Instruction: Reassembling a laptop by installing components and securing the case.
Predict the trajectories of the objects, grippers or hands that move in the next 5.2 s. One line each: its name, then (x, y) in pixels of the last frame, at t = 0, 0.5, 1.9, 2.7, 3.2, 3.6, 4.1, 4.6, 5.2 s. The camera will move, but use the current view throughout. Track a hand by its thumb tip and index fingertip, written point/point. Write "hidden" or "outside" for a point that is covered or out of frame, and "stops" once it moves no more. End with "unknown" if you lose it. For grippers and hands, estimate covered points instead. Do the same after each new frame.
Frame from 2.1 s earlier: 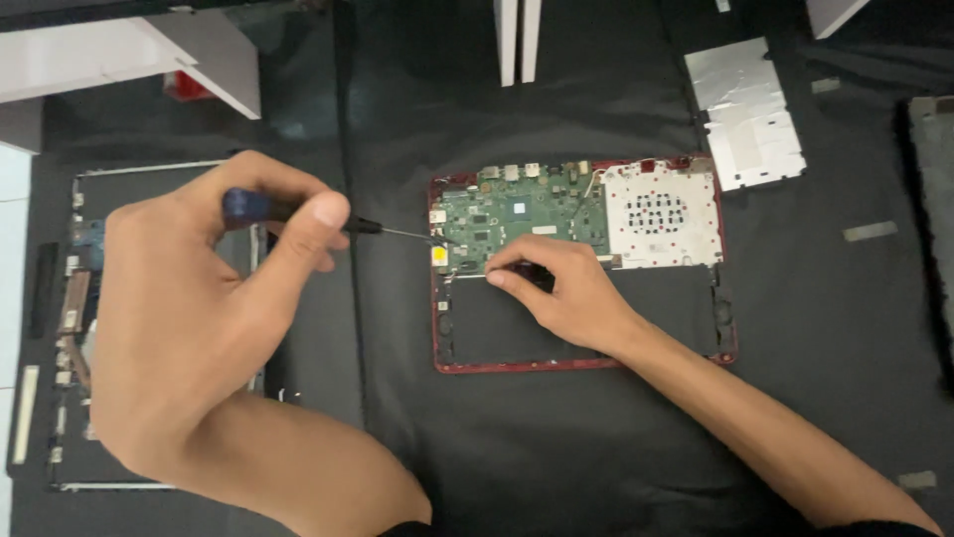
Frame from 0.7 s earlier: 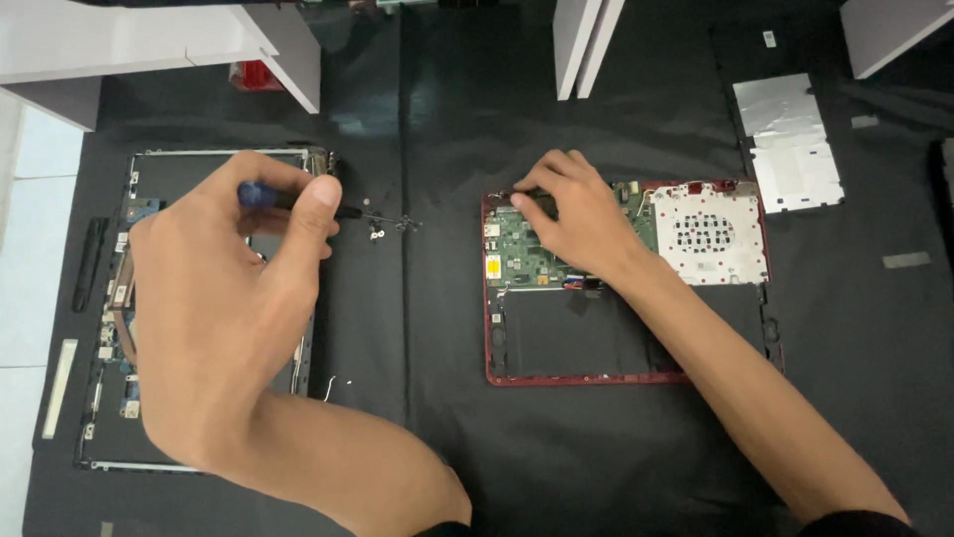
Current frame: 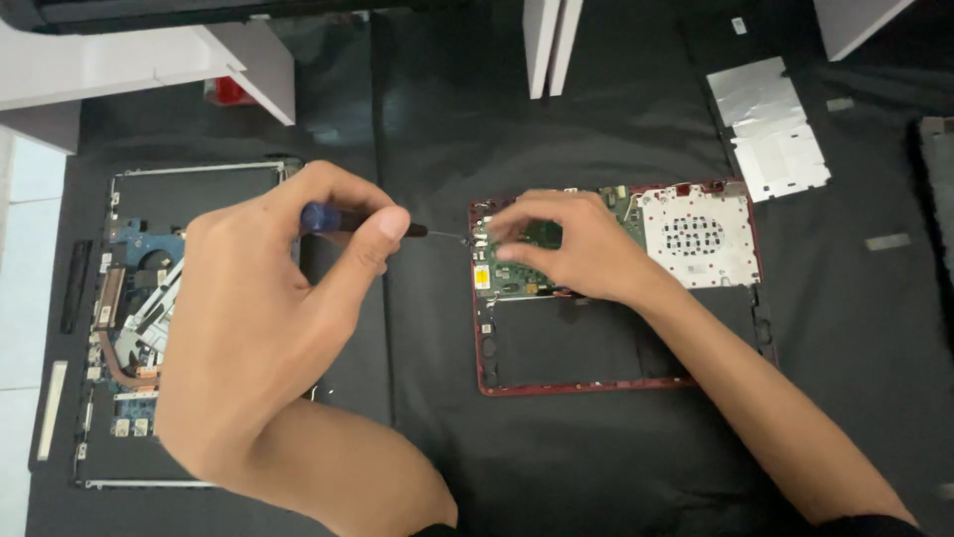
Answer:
blue and black precision screwdriver: (405, 228) (446, 245) (459, 232) (439, 213) (412, 194) (428, 200) (439, 204) (450, 209) (458, 222)
left hand: (398, 212)/(382, 214) (443, 233)/(423, 228) (451, 214)/(432, 217) (430, 190)/(409, 202) (411, 162)/(392, 180) (434, 170)/(412, 183) (440, 178)/(420, 186) (449, 181)/(426, 180) (443, 168)/(429, 166)
right hand: (500, 258)/(493, 231) (512, 270)/(503, 257) (521, 255)/(524, 253) (522, 257)/(516, 239) (501, 294)/(496, 278) (503, 291)/(503, 283) stops

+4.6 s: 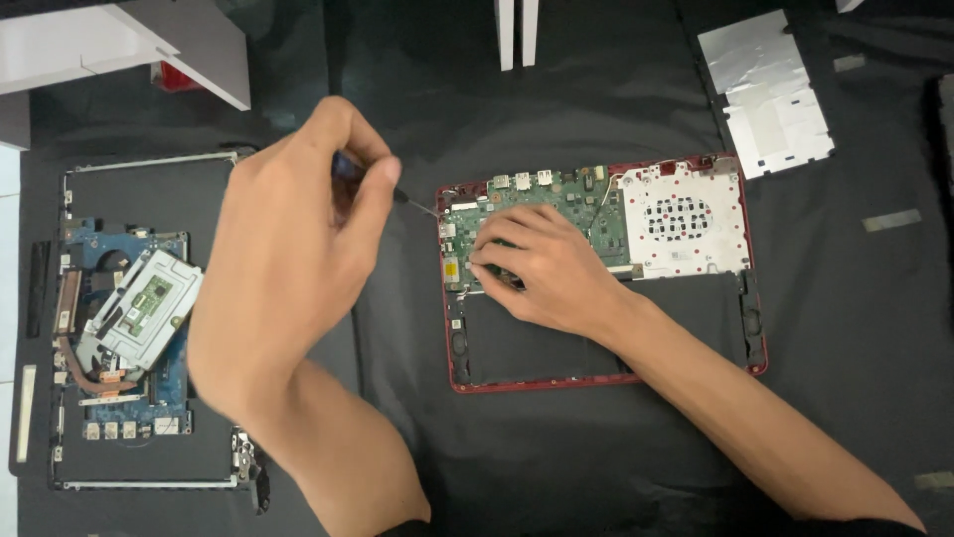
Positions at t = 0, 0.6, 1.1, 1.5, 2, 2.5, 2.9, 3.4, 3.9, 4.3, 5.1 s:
blue and black precision screwdriver: (396, 194) (412, 206) (420, 207) (425, 211) (402, 217) (415, 221) (423, 224) (314, 226) (294, 248) (330, 259) (332, 263)
left hand: (392, 161)/(366, 161) (391, 145)/(375, 143) (394, 179)/(401, 121) (404, 160)/(366, 134) (383, 184)/(365, 154) (388, 212)/(344, 233) (366, 227)/(364, 223) (336, 221)/(323, 219) (327, 233)/(305, 236) (362, 251)/(336, 256) (362, 253)/(334, 254)
right hand: (477, 274)/(479, 265) (478, 273)/(478, 266) (479, 271)/(478, 264) (480, 273)/(477, 264) (481, 273)/(478, 264) (481, 273)/(476, 263) (480, 273)/(478, 264) (480, 273)/(475, 264) (477, 267)/(481, 231) (487, 259)/(486, 244) (488, 259)/(491, 247)

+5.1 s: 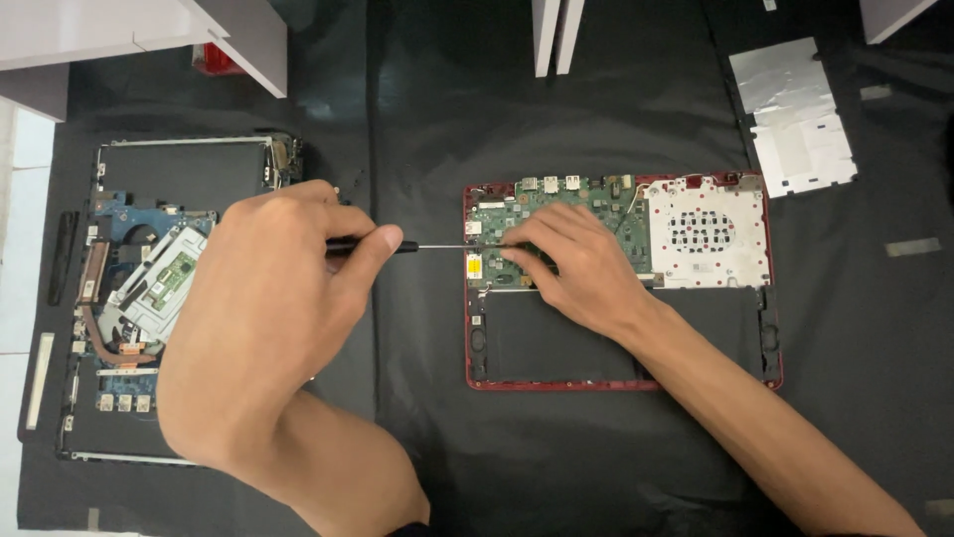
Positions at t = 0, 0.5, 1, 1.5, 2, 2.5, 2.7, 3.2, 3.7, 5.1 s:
blue and black precision screwdriver: (361, 246) (354, 243) (363, 239) (364, 239) (357, 238) (357, 244) (368, 246) (366, 267) (379, 269) (473, 288)
left hand: (392, 238)/(363, 238) (383, 240)/(368, 233) (393, 233)/(382, 225) (396, 232)/(380, 227) (394, 233)/(380, 224) (389, 236)/(373, 233) (388, 252)/(377, 232) (393, 272)/(370, 266) (407, 272)/(379, 275) (445, 307)/(409, 323)

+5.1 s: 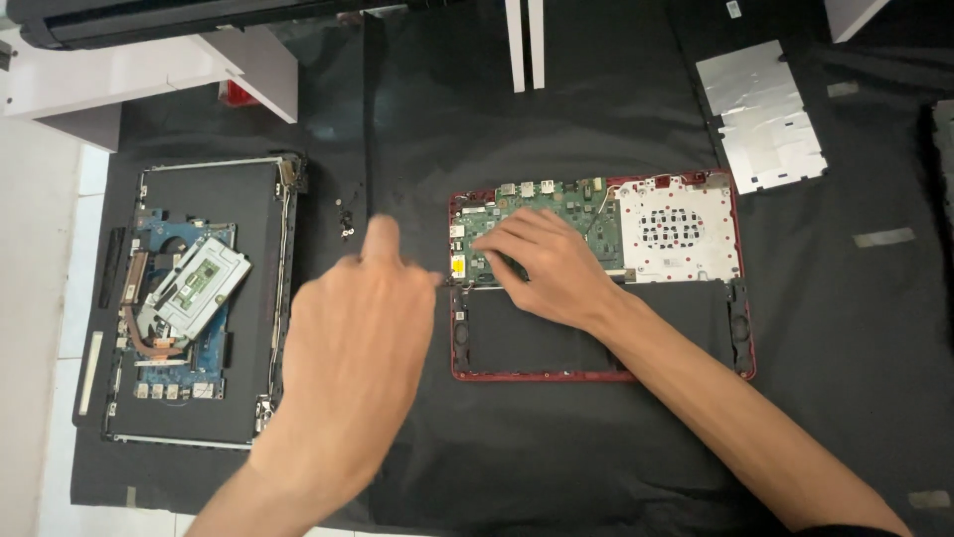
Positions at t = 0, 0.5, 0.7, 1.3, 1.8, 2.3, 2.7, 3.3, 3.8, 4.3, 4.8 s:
blue and black precision screwdriver: (446, 283) (445, 283) (447, 284) (442, 280) (418, 275) (318, 208) (317, 204) (326, 203) (340, 216) (363, 243) (383, 266)
left hand: (419, 301)/(386, 315) (390, 312)/(398, 292) (422, 292)/(378, 298) (384, 288)/(390, 267) (366, 282)/(379, 273) (307, 206)/(300, 206) (302, 197)/(293, 197) (312, 200)/(303, 202) (328, 214)/(316, 224) (351, 247)/(350, 248) (368, 283)/(358, 278)
right hand: (493, 259)/(480, 249) (491, 260)/(478, 248) (493, 260)/(478, 248) (492, 263)/(479, 251) (493, 262)/(478, 248) (490, 269)/(477, 257) (500, 266)/(483, 251) (505, 265)/(488, 255) (538, 207)/(509, 204) (640, 201)/(634, 151) (640, 221)/(629, 180)

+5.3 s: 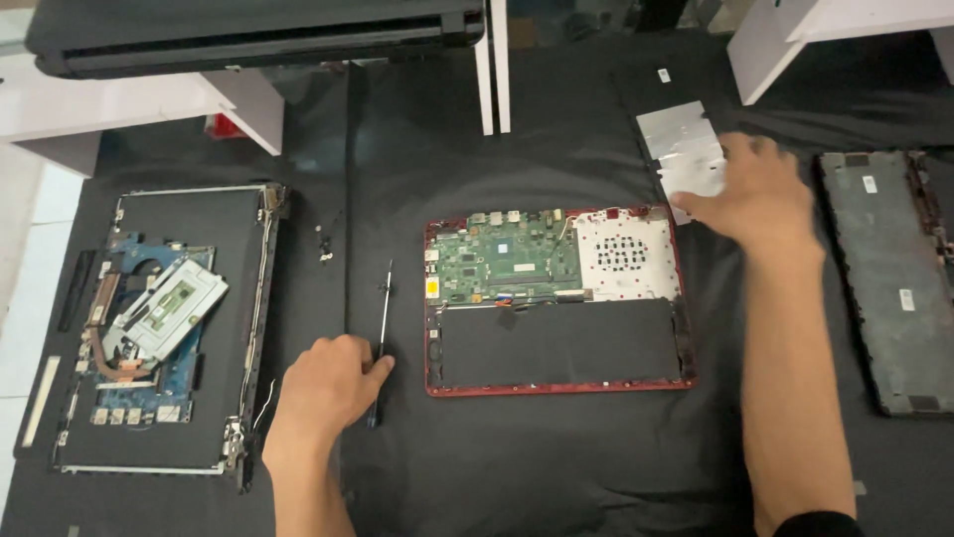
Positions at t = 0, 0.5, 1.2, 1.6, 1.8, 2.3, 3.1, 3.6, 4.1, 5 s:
blue and black precision screwdriver: (382, 346) (400, 331) stops
black laptop bottom cover: (909, 279) (909, 279) (909, 279) (909, 279) (909, 279) (909, 279) (930, 288) outside (724, 251) (566, 380)
left hand: (387, 362)/(363, 374) (392, 284)/(362, 270) (415, 247)/(386, 221) (423, 243)/(387, 218) (417, 242)/(383, 218) (426, 243)/(394, 210) (795, 302)/(814, 242) (760, 293)/(759, 255) (554, 330)/(561, 285) (450, 349)/(459, 321)
right hand: (676, 200)/(721, 133) (679, 209)/(731, 142) (675, 188)/(750, 134) (678, 179)/(747, 148) (718, 192)/(762, 155) (849, 324)/outside (835, 348)/outside (920, 361)/outside outside/(854, 303) (702, 407)/(677, 343)

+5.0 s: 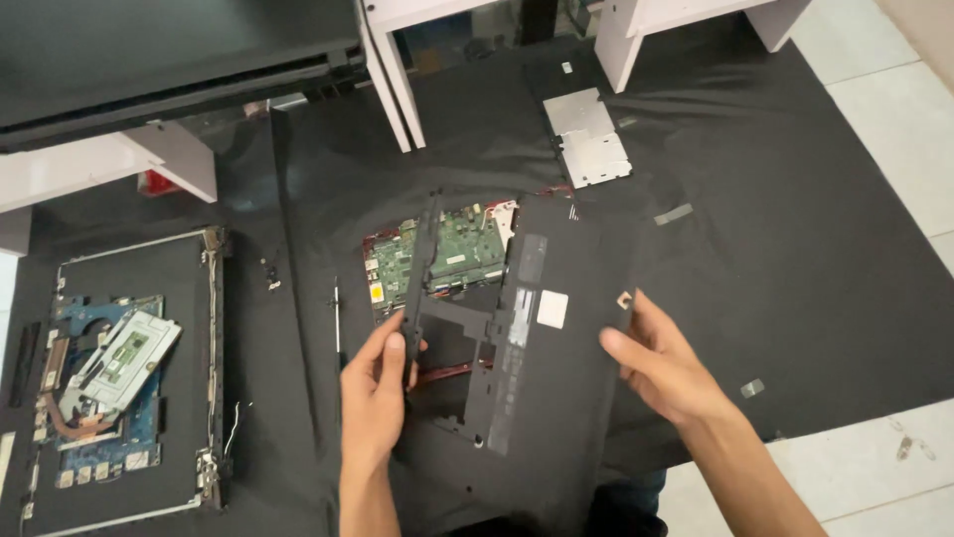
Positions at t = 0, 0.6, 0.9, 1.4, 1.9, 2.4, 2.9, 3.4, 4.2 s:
black laptop bottom cover: (514, 351) (481, 292) (485, 282) (483, 282) (490, 283) (490, 282) (486, 287) (483, 283) (490, 283)
left hand: (398, 336)/(405, 313) (368, 338)/(347, 306) (356, 308)/(347, 286) (388, 315)/(351, 291) (389, 309)/(354, 286) (382, 306)/(356, 284) (386, 311)/(361, 290) (398, 314)/(361, 291) (410, 256)/(363, 230)
right hand: (616, 337)/(595, 293) (588, 315)/(596, 289) (633, 285)/(620, 301) (619, 312)/(608, 330) (588, 282)/(607, 267) (595, 278)/(612, 261) (593, 287)/(608, 268) (592, 294)/(607, 274) (571, 238)/(586, 216)

